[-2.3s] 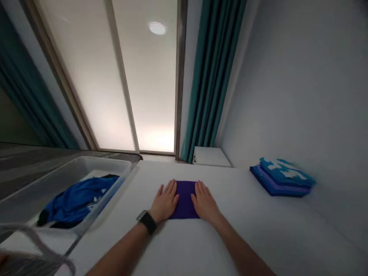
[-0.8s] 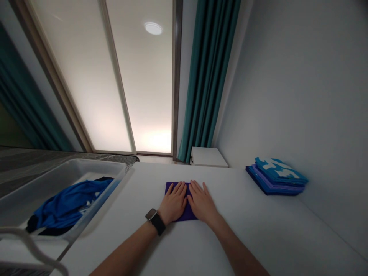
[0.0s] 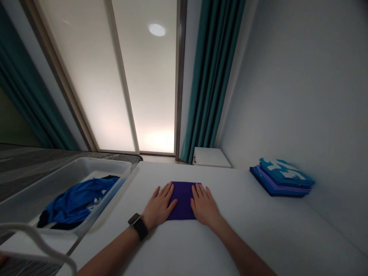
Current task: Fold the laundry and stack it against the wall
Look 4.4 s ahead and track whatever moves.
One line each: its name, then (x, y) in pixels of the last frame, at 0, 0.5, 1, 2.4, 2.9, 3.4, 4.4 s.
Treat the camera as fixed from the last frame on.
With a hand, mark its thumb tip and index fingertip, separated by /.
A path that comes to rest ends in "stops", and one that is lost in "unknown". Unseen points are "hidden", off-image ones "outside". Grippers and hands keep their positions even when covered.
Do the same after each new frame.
folded purple garment: (184, 200) (184, 200) (187, 199) (188, 194) (187, 194) (186, 192) (187, 197)
left hand: (177, 202)/(176, 186) (159, 187)/(161, 181) (181, 211)/(184, 209) (170, 212)/(179, 211) (176, 211)/(183, 210) (167, 191)/(166, 185) (184, 180)/(183, 181)
right hand: (191, 200)/(192, 187) (208, 191)/(207, 184) (197, 197)/(193, 195) (183, 218)/(184, 213) (184, 212)/(181, 206) (189, 200)/(186, 197) (191, 192)/(185, 183)

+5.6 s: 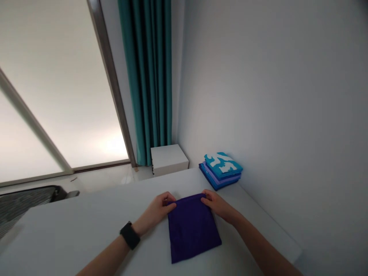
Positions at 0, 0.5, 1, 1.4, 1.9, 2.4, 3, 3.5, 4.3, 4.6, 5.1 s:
folded purple garment: (193, 227) (222, 208) (240, 165) (234, 154) (220, 160) (219, 159) (222, 157) (224, 155) (225, 154) (227, 152) (225, 156)
left hand: (178, 205)/(175, 205) (206, 193)/(206, 193) (221, 155)/(219, 154) (221, 142)/(218, 141) (209, 152)/(207, 151) (207, 151)/(206, 152) (207, 150)/(206, 152) (208, 149)/(205, 150) (207, 148)/(207, 150) (226, 155)/(226, 149) (228, 165)/(223, 156)
right hand: (199, 200)/(202, 201) (230, 188)/(228, 189) (246, 149)/(242, 146) (240, 140)/(235, 137) (228, 149)/(222, 147) (226, 147)/(220, 147) unknown

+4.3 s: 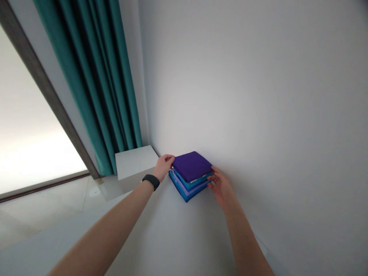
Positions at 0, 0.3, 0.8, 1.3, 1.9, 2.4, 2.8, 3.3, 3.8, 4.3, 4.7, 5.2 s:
left hand: (175, 157)/(175, 159) (193, 166)/(194, 157) (196, 175)/(192, 164) (180, 172)/(178, 162) (168, 198)/(169, 188) (167, 198)/(169, 189) (167, 197)/(169, 188) (167, 199)/(170, 188) (166, 199)/(170, 188) (166, 198)/(169, 188) (161, 201)/(166, 197) (151, 224)/(155, 220)
right hand: (214, 173)/(212, 168) (216, 174)/(211, 167) (192, 159)/(188, 153) (187, 162)/(185, 156) (190, 167)/(186, 160) (188, 187)/(181, 177) (193, 191)/(197, 176) (186, 194)/(191, 181) (203, 185)/(212, 173) (195, 190)/(202, 177) (197, 197)/(201, 183) (175, 218)/(175, 202)

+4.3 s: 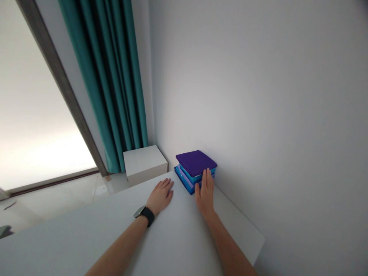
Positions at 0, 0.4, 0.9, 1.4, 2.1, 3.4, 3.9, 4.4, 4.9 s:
left hand: (171, 191)/(174, 182) (167, 192)/(171, 189) (158, 210)/(161, 208) (122, 238)/(129, 234) outside outside outside outside unknown
right hand: (199, 183)/(206, 170) (201, 189)/(204, 175) (180, 206)/(180, 191) (152, 227)/(147, 210) (72, 275)/(40, 269) outside outside outside unknown

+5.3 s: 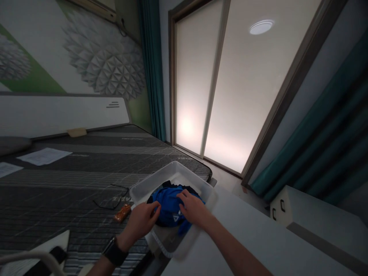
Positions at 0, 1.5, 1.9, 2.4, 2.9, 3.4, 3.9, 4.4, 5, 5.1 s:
blue sleeveless jersey with logos: (171, 205) (212, 198) (250, 221) outside outside outside outside outside outside outside
left hand: (160, 206)/(159, 212) (203, 197)/(208, 194) (240, 220)/(245, 216) (279, 260)/(279, 265) outside outside (266, 250)/(263, 252) (272, 252)/(273, 257) outside (264, 266)/(276, 265)

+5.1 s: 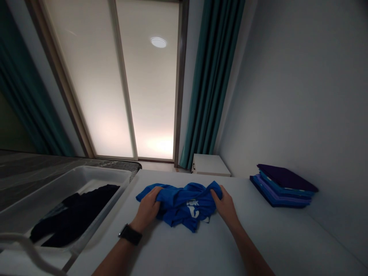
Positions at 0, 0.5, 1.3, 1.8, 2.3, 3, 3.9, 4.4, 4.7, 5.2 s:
blue sleeveless jersey with logos: (183, 203) (178, 202) (197, 180) (190, 172) (193, 182) (191, 199) (191, 208) (191, 216) stops
left hand: (159, 199)/(166, 194) (164, 198)/(165, 209) (174, 174)/(174, 166) (170, 175)/(169, 166) (171, 182)/(173, 172) (154, 217)/(162, 202) (162, 225)/(168, 230) (173, 224)/(178, 222) (183, 225)/(187, 207) (180, 234)/(186, 214)
right hand: (211, 190)/(212, 192) (201, 198)/(196, 197) (195, 195)/(188, 188) (210, 174)/(205, 172) (210, 191)/(206, 188) (220, 225)/(213, 226) (200, 220)/(196, 205) (201, 230)/(196, 213) (202, 229)/(201, 210) (195, 215)/(192, 204)

